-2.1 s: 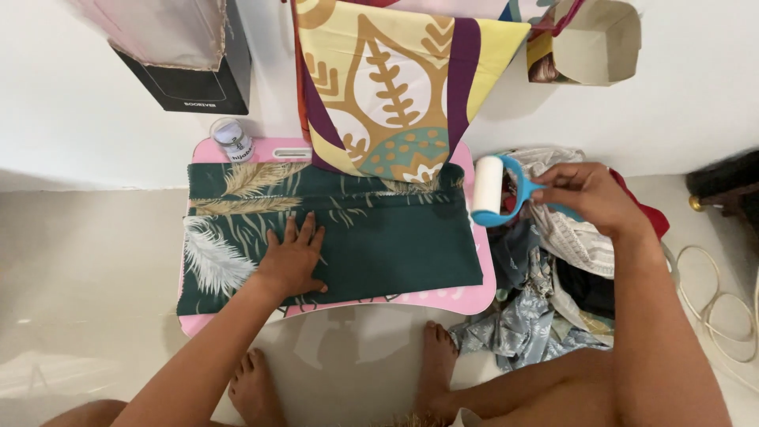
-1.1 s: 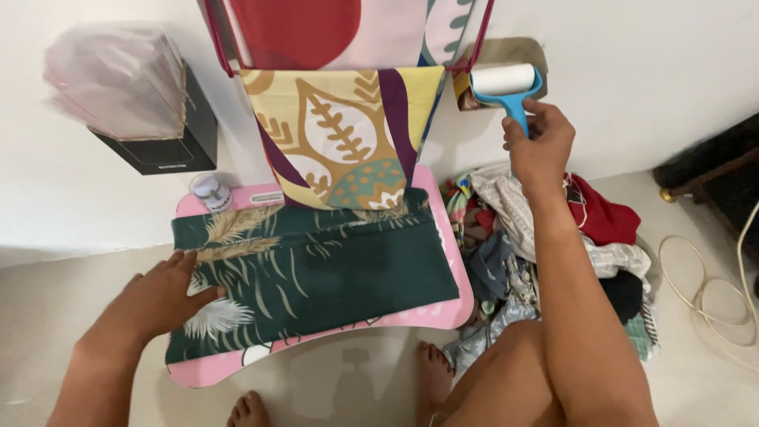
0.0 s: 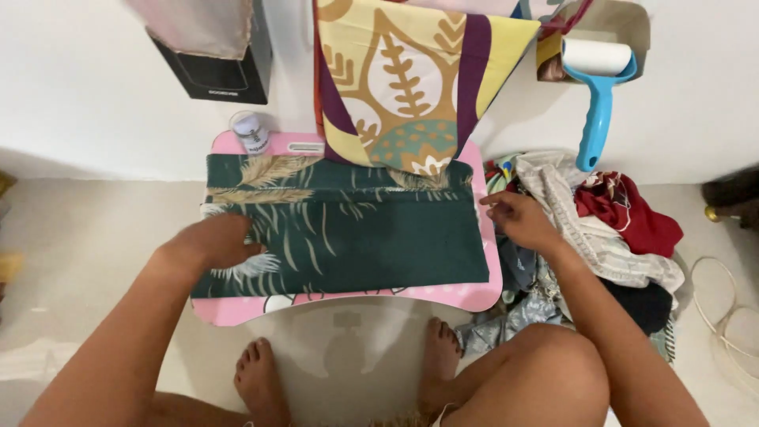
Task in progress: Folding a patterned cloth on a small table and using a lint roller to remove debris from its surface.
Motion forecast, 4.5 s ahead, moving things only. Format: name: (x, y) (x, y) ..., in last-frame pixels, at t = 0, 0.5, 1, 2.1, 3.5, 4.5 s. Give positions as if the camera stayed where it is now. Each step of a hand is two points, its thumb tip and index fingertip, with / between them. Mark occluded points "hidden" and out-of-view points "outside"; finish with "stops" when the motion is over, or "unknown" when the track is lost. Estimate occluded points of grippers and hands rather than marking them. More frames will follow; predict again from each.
dark green feather-patterned cloth: (342, 225) (350, 228) (355, 225) (354, 222) stops
left hand: (267, 247)/(244, 236) (284, 265)/(269, 236) (282, 264)/(273, 229) (271, 276)/(262, 237) (298, 201)/(289, 171) (341, 190)/(319, 151)
right hand: (490, 216)/(482, 204) (467, 216)/(471, 205) (472, 228)/(483, 224) (490, 279)/(495, 261) (472, 184)/(463, 170) (484, 153)/(481, 146)

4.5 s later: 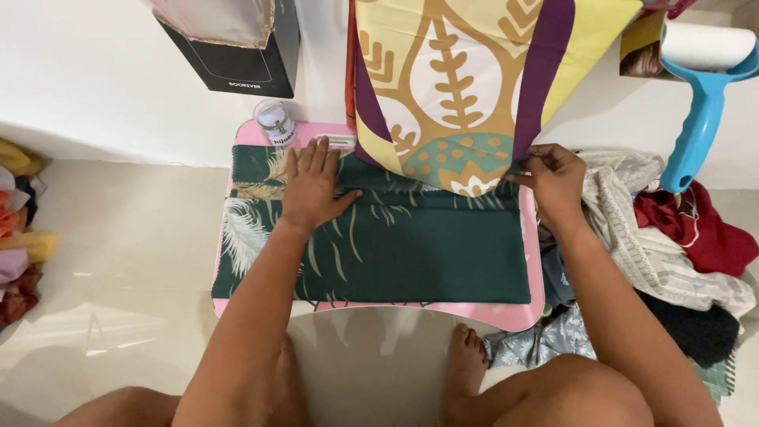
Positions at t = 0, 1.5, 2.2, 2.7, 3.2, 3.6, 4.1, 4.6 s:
dark green feather-patterned cloth: (374, 231) (378, 250) (381, 250) (376, 257) (370, 256) (372, 256) (374, 261) (375, 263)
left hand: (360, 196)/(337, 150) (234, 273)/(247, 265) (234, 277)/(240, 272) (225, 289)/(229, 289) (223, 298)/(222, 295) (222, 300)/(218, 296) (263, 294)/(258, 278) (371, 246)/(354, 214)
right hand: (529, 160)/(525, 151) (522, 271)/(525, 269) (517, 283)/(531, 272) (524, 285)/(532, 274) (514, 295)/(523, 280) (517, 291)/(526, 273) (535, 281)/(539, 266) (473, 234)/(474, 205)

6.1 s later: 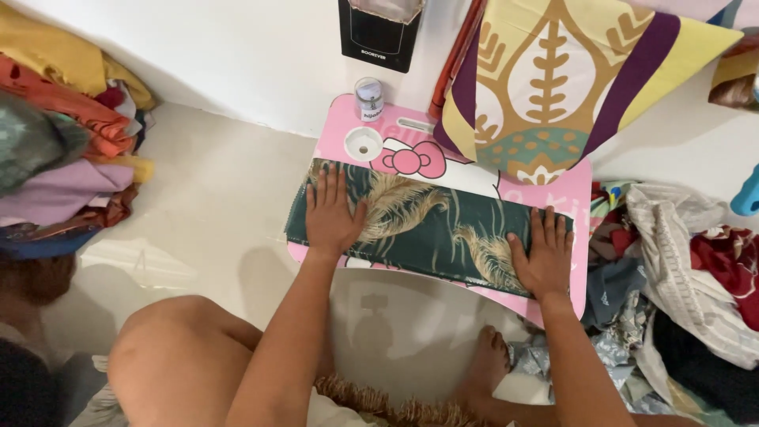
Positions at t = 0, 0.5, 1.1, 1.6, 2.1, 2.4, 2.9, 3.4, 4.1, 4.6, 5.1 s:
dark green feather-patterned cloth: (432, 228) (430, 230) (427, 226) (432, 224) (425, 224) (413, 228) (437, 227) (437, 225) (435, 228) (427, 226) (427, 225)
blue lint roller: (748, 192) (748, 192) (748, 192) (748, 192) outside outside (529, 187) (396, 176) (452, 195) (582, 232) (466, 221)
left hand: (367, 201)/(342, 171) (353, 202)/(320, 176) (413, 236)/(401, 200) (425, 261)/(417, 223) (416, 265)/(427, 255) (419, 272)/(429, 253) (429, 315)/(449, 274) (445, 311)/(456, 281) (444, 303)/(456, 273) (433, 292)/(449, 261) (431, 291)/(434, 267)
right hand: (509, 237)/(533, 211) (513, 241)/(539, 213) (507, 258)/(521, 229) (680, 240)/(693, 224) outside outside (565, 207)/(565, 193) (420, 188)/(418, 180) (476, 198)/(482, 197) (611, 234)/(611, 235) (493, 228)/(492, 222)

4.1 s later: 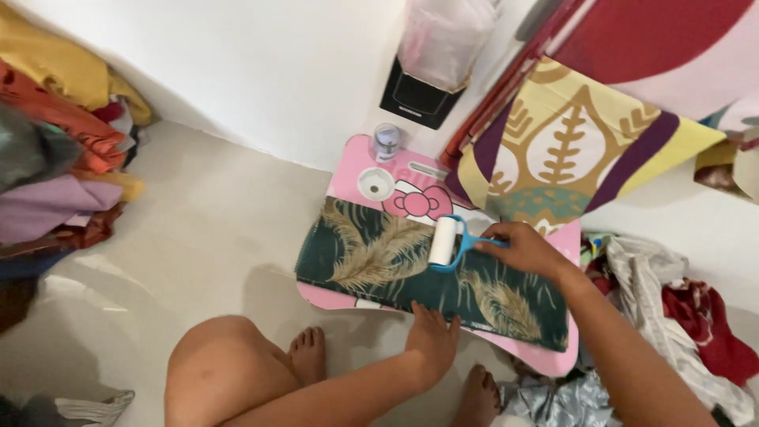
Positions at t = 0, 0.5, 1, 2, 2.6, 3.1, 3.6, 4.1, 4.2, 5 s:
blue lint roller: (458, 243) (611, 293) (496, 275) (627, 285) (572, 269) (630, 298) (573, 313) (646, 294) (606, 275) (689, 312)
left hand: (442, 347)/(454, 316) (432, 335)/(448, 304) (430, 334)/(433, 309) (465, 278)/(452, 243) (458, 294)/(454, 245) (442, 294)/(447, 245) (432, 299)/(441, 245) (431, 299)/(440, 244) (431, 299)/(443, 241) (431, 302)/(443, 238)
right hand: (480, 248)/(485, 246) (599, 288)/(598, 288) (495, 277)/(493, 271) (597, 284)/(595, 281) (551, 269)/(550, 266) (593, 290)/(592, 286) (556, 306)/(556, 303) (608, 289)/(607, 286) (579, 274)/(577, 270) (639, 302)/(638, 302)

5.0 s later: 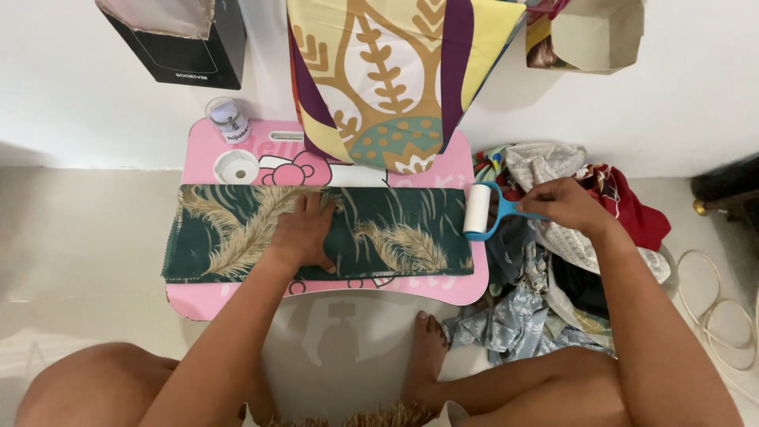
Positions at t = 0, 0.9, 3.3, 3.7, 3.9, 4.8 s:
dark green feather-patterned cloth: (320, 234) (330, 231) (345, 220) (335, 219) (336, 223) (314, 224)
blue lint roller: (495, 209) (435, 206) (255, 188) (240, 185) (300, 190) (395, 199)
left hand: (331, 269)/(329, 202) (350, 288)/(340, 244) (373, 321)/(379, 274) (354, 320)/(361, 274) (357, 306)/(363, 274) (300, 240)/(284, 198)
right hand: (521, 209)/(523, 210) (460, 200)/(462, 198) (279, 185)/(287, 184) (265, 179)/(274, 171) (324, 184)/(331, 184) (425, 194)/(430, 193)

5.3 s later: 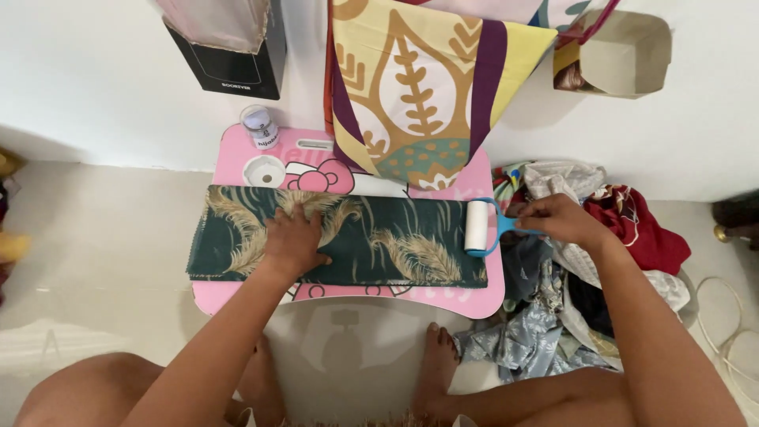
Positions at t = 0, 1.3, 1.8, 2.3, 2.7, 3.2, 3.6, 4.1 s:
dark green feather-patterned cloth: (342, 237) (341, 240) (331, 240) (325, 237) (317, 236) stops
blue lint roller: (493, 225) (495, 227) (397, 206) (225, 199) (314, 210) (241, 234) (276, 233) (294, 250)
left hand: (324, 259)/(314, 211) (328, 279)/(320, 228) (363, 316)/(368, 280) (371, 312)/(375, 289) (376, 326)/(382, 296) (383, 319)/(389, 289) (380, 345)/(383, 320) (372, 361)/(381, 335)
right hand: (521, 225)/(521, 223) (516, 225)/(523, 225) (424, 206)/(426, 206) (249, 196)/(259, 194) (335, 208)/(340, 201) (265, 233)/(268, 226) (303, 231)/(305, 224) (319, 249)/(323, 246)

